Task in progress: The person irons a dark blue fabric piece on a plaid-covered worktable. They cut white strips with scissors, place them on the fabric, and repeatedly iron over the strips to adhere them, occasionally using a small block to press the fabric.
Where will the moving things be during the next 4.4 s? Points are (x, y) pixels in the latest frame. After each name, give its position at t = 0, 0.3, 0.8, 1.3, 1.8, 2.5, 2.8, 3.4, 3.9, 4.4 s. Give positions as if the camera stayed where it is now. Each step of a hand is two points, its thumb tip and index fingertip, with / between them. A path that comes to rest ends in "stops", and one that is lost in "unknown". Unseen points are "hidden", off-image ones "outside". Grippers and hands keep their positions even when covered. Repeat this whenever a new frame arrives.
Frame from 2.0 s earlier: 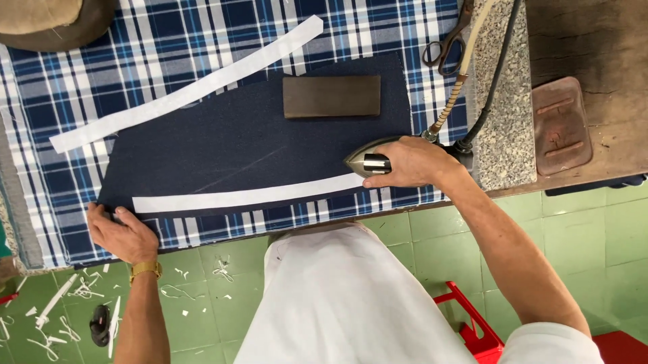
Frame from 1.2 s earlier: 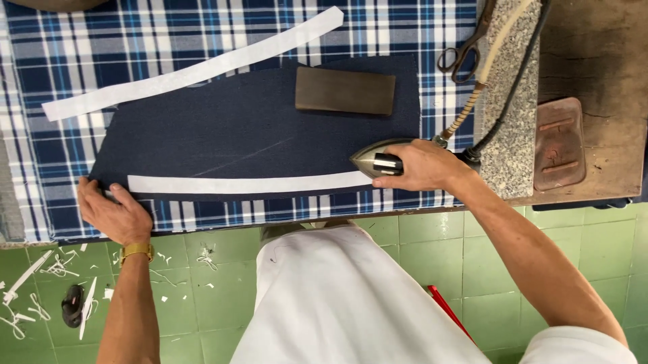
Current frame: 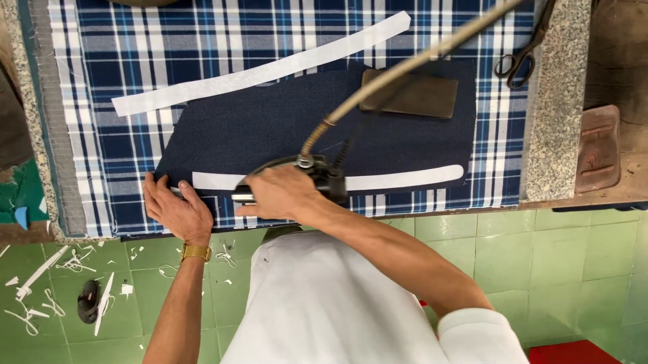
metal steam iron: (291, 182) (290, 182) (429, 179) (499, 170) (407, 181) (320, 188) (401, 187) (504, 177) (446, 182) (325, 191)
right hand: (231, 209)/(251, 185) (237, 208)/(257, 194) (392, 204)/(396, 187) (469, 187)/(477, 160) (366, 220)/(367, 185) (275, 223)/(295, 202) (360, 211)/(361, 189) (467, 184)/(470, 163) (403, 204)/(408, 183) (273, 232)/(299, 214)

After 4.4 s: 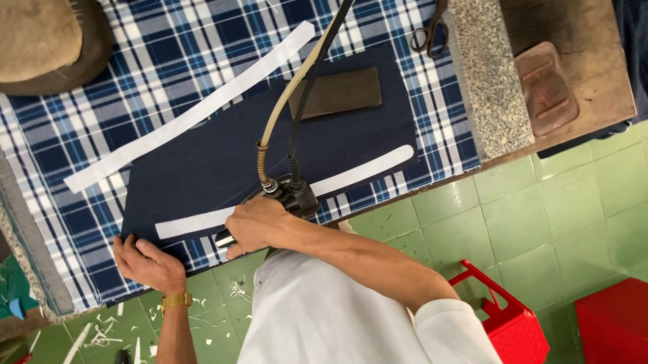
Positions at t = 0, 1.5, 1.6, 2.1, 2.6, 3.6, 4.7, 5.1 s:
metal steam iron: (271, 207) (374, 163) (346, 173) (243, 205) (289, 197) (429, 146) (325, 183) (326, 182)
dark rectangular pressing block: (335, 94) (335, 94) (335, 94) (335, 94) (335, 94) (332, 130) (201, 219) (200, 220)
left hand: (138, 244)/(131, 236) (141, 241)/(130, 239) (141, 242)/(130, 239) (138, 241)/(128, 237) (199, 177)/(174, 167) (347, 153)/(327, 112) (221, 236)/(194, 199) (223, 237)/(195, 199)
right hand: (227, 260)/(253, 236) (356, 199)/(374, 185) (319, 212)/(336, 196) (194, 243)/(220, 219) (239, 215)/(262, 205) (399, 122)/(418, 134) (281, 219)/(300, 200) (284, 214)/(303, 200)

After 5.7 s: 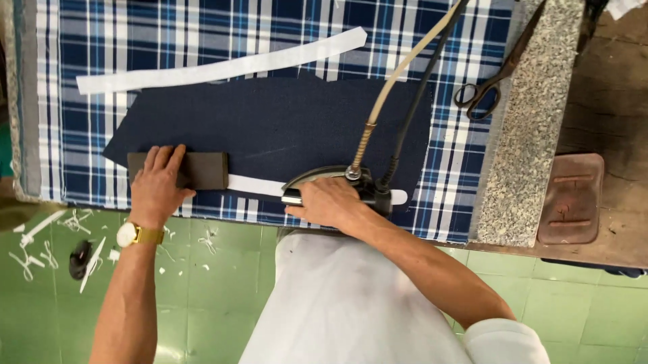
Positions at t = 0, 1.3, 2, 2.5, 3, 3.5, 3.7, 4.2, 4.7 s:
metal steam iron: (334, 193) (480, 204) (484, 207) (470, 201) (464, 197) (464, 196) (465, 196) (438, 204) (285, 192)
dark rectangular pressing block: (177, 171) (369, 193) (373, 194) (339, 117) stops
left hand: (193, 195)/(182, 146) (379, 215)/(394, 187) (381, 212)/(396, 188) (380, 154)/(380, 144) (460, 216)/(450, 204) (432, 219)/(426, 195) (361, 201)/(355, 184) (335, 214)/(322, 186) (184, 189)/(161, 174)
right hand: (286, 209)/(308, 203) (451, 198)/(468, 206) (453, 205)/(463, 182) (439, 187)/(453, 173) (443, 173)/(448, 171) (440, 176)/(449, 170) (438, 180)/(449, 173) (408, 204)/(427, 187) (238, 201)/(259, 181)

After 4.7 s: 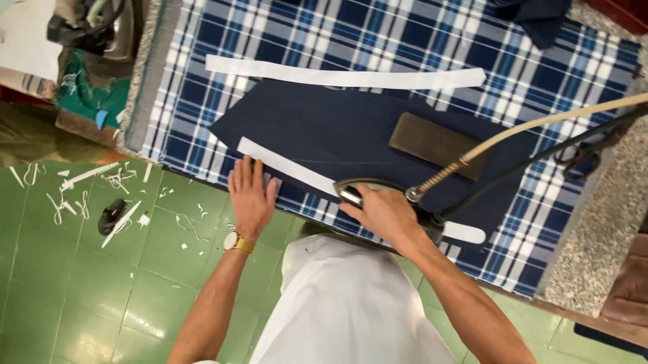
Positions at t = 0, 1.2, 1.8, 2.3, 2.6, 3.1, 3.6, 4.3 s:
metal steam iron: (385, 207) (295, 167) (490, 231) (522, 242) (523, 241) (433, 208) (311, 132) (474, 176)
dark rectangular pressing block: (437, 146) (437, 146) (437, 146) (442, 146) (430, 146) (274, 153) (211, 160) (340, 55)
left hand: (276, 180)/(260, 162) (221, 171)/(223, 168) (254, 168)/(243, 157) (437, 175)/(453, 129) (426, 174)/(438, 129) (286, 177)/(258, 152) (230, 183)/(188, 164) (344, 84)/(341, 35)
right hand: (341, 205)/(356, 190) (247, 165)/(270, 155) (474, 201)/(484, 216) (510, 210)/(516, 231) (506, 212)/(517, 234) (384, 214)/(397, 202) (255, 126)/(278, 121) (461, 133)/(471, 151)

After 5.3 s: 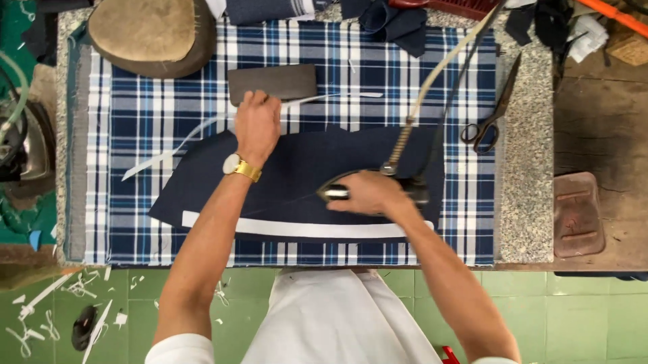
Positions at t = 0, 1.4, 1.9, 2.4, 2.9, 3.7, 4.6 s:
metal steam iron: (373, 192) (450, 207) (452, 208) (476, 211) (485, 206) stops
white strip with pointed end: (246, 109) (274, 199) (297, 217) (300, 212) (298, 198) (306, 202) (315, 202)
left hand: (279, 106)/(275, 113) (274, 203)/(275, 206) (307, 219)/(294, 200) (316, 217)/(315, 198) (342, 211)/(335, 191) (373, 232)/(363, 207) (285, 218)/(262, 194)
right hand: (326, 206)/(341, 200) (429, 185)/(447, 187) (431, 185)/(450, 185) (462, 184)/(487, 203) (465, 180)/(478, 190) stops

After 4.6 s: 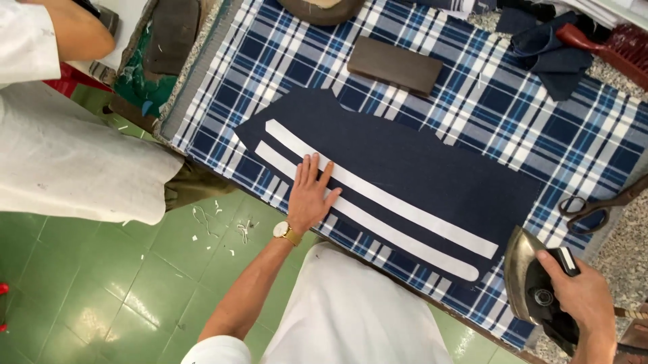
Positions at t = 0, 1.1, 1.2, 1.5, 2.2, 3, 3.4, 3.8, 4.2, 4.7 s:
metal steam iron: (545, 287) (543, 287) (542, 285) (540, 283) (552, 284) (556, 288) (555, 287) (551, 286) (535, 284) (492, 260)
white strip with pointed end: (374, 192) (362, 188) (361, 186) (362, 188) (365, 184) (366, 189) (363, 189) (362, 188) (357, 184) (357, 184)
left hand: (341, 190)/(332, 160) (327, 183)/(319, 153) (335, 189)/(329, 160) (344, 199)/(341, 170) (414, 241)/(421, 212) (435, 260)/(443, 229) (433, 259)/(443, 229) (433, 259)/(444, 230) (433, 259)/(442, 229) (422, 250)/(425, 219)
right hand: (538, 252)/(549, 267) (541, 254)/(554, 289) (543, 254)/(556, 290) (538, 255)/(552, 279) (544, 248)/(556, 261) (541, 252)/(548, 267) (544, 252)/(556, 257) (541, 253)/(558, 256) (510, 271)/(531, 265) (462, 244)/(478, 239)

